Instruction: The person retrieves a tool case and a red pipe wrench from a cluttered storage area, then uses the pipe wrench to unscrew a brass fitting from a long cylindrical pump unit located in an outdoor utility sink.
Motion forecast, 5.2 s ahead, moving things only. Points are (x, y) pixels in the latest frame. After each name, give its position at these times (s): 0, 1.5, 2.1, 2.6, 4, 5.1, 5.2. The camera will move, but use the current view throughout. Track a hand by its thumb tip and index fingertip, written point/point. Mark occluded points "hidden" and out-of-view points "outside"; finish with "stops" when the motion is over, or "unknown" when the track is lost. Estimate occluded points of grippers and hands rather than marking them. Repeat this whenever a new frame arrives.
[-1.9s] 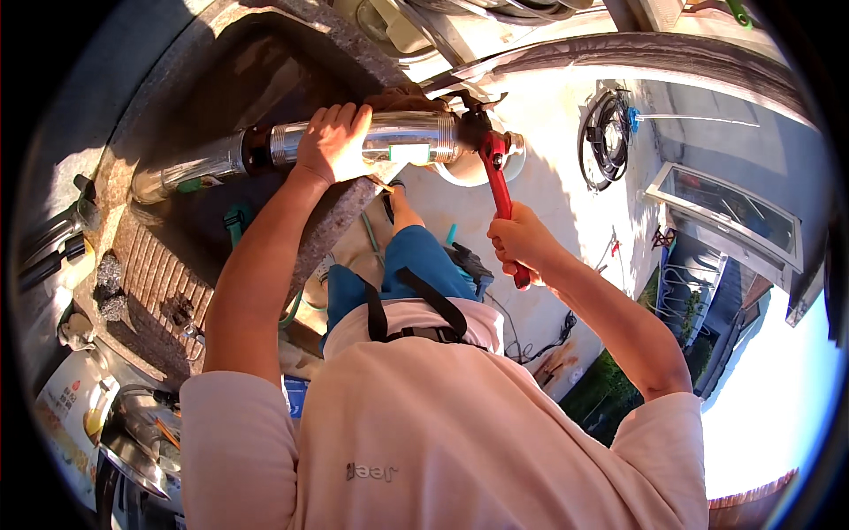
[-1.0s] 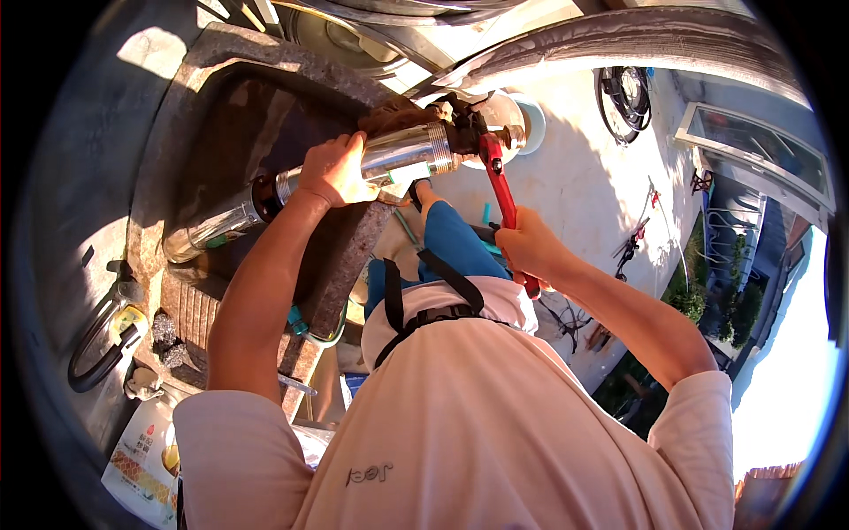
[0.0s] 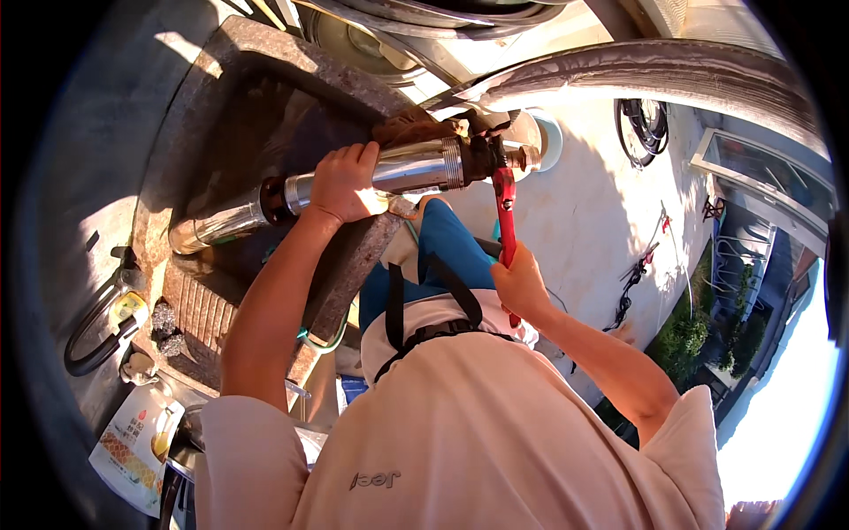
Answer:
red pipe wrench: (505, 212) (493, 200) (500, 194) (506, 195) (503, 192) (494, 190) (498, 186)
long cylindrical steel pump: (334, 184) (329, 169) (325, 168) (321, 173) (325, 172) (316, 166) (318, 166)
left hand: (383, 188)/(376, 145) (373, 187)/(371, 138) (378, 182)/(374, 136) (380, 184)/(374, 134) (417, 166)/(415, 120) (415, 159)/(405, 108) (416, 158)/(407, 109)
right hand: (499, 261)/(506, 261) (488, 242)/(494, 238) (487, 237)/(496, 236) (492, 225)/(500, 237) (490, 220)/(498, 232) (492, 221)/(490, 229) (491, 221)/(489, 228)

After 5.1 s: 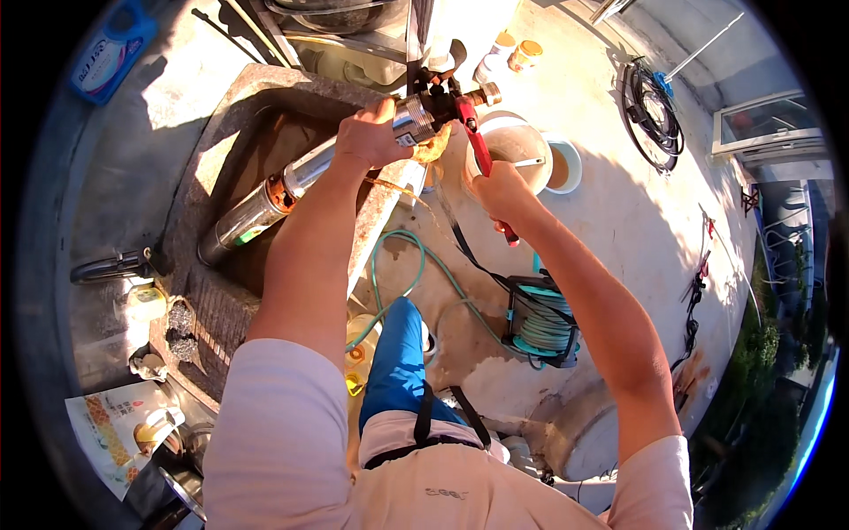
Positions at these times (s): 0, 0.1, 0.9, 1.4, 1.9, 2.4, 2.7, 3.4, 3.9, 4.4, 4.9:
red pipe wrench: (478, 146) (481, 143) (463, 156) (484, 167) (475, 155) (470, 148) (471, 152) (435, 133) (455, 141) (477, 134) (483, 141)
long cylindrical steel pump: (318, 163) (320, 162) (325, 163) (329, 170) (318, 167) (313, 164) (314, 167) (284, 169) (323, 175) stops
left hand: (408, 149)/(390, 107) (408, 148)/(392, 107) (420, 152)/(390, 103) (431, 155)/(400, 110) (416, 152)/(391, 108) (404, 150)/(379, 114) (401, 149)/(377, 116) (394, 136)/(366, 97) (229, 215)/(215, 184) (308, 387)/(302, 374) (428, 388)/(416, 383)
right hand: (485, 179)/(489, 192) (485, 180)/(489, 195) (476, 184)/(476, 184) (486, 207)/(489, 213) (479, 196)/(480, 200) (473, 186)/(473, 191) (470, 190)/(469, 199) (456, 174)/(457, 176) (467, 174)/(470, 175) (475, 171)/(484, 185) (483, 173)/(494, 188)

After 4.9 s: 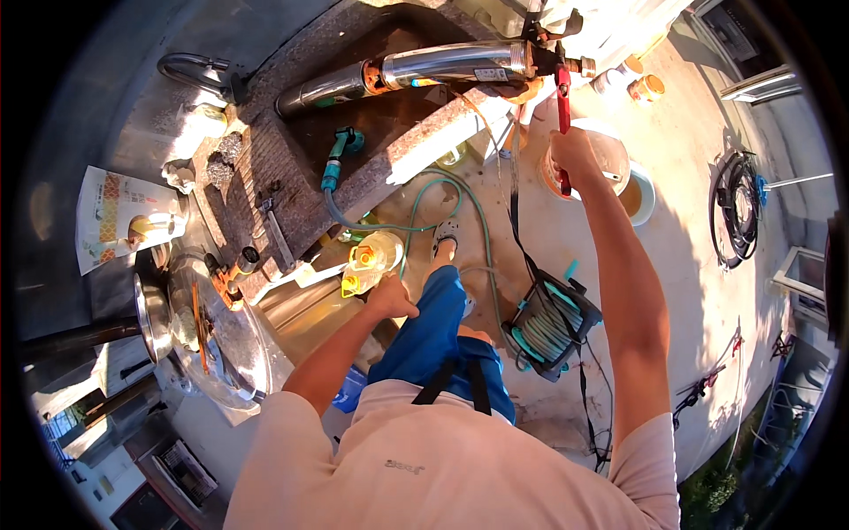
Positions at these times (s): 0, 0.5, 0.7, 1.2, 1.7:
left hand: (410, 315)/(403, 306) (388, 321)/(383, 316) (353, 377)/(352, 370) (241, 168)/(243, 139) (428, 87)/(447, 42)

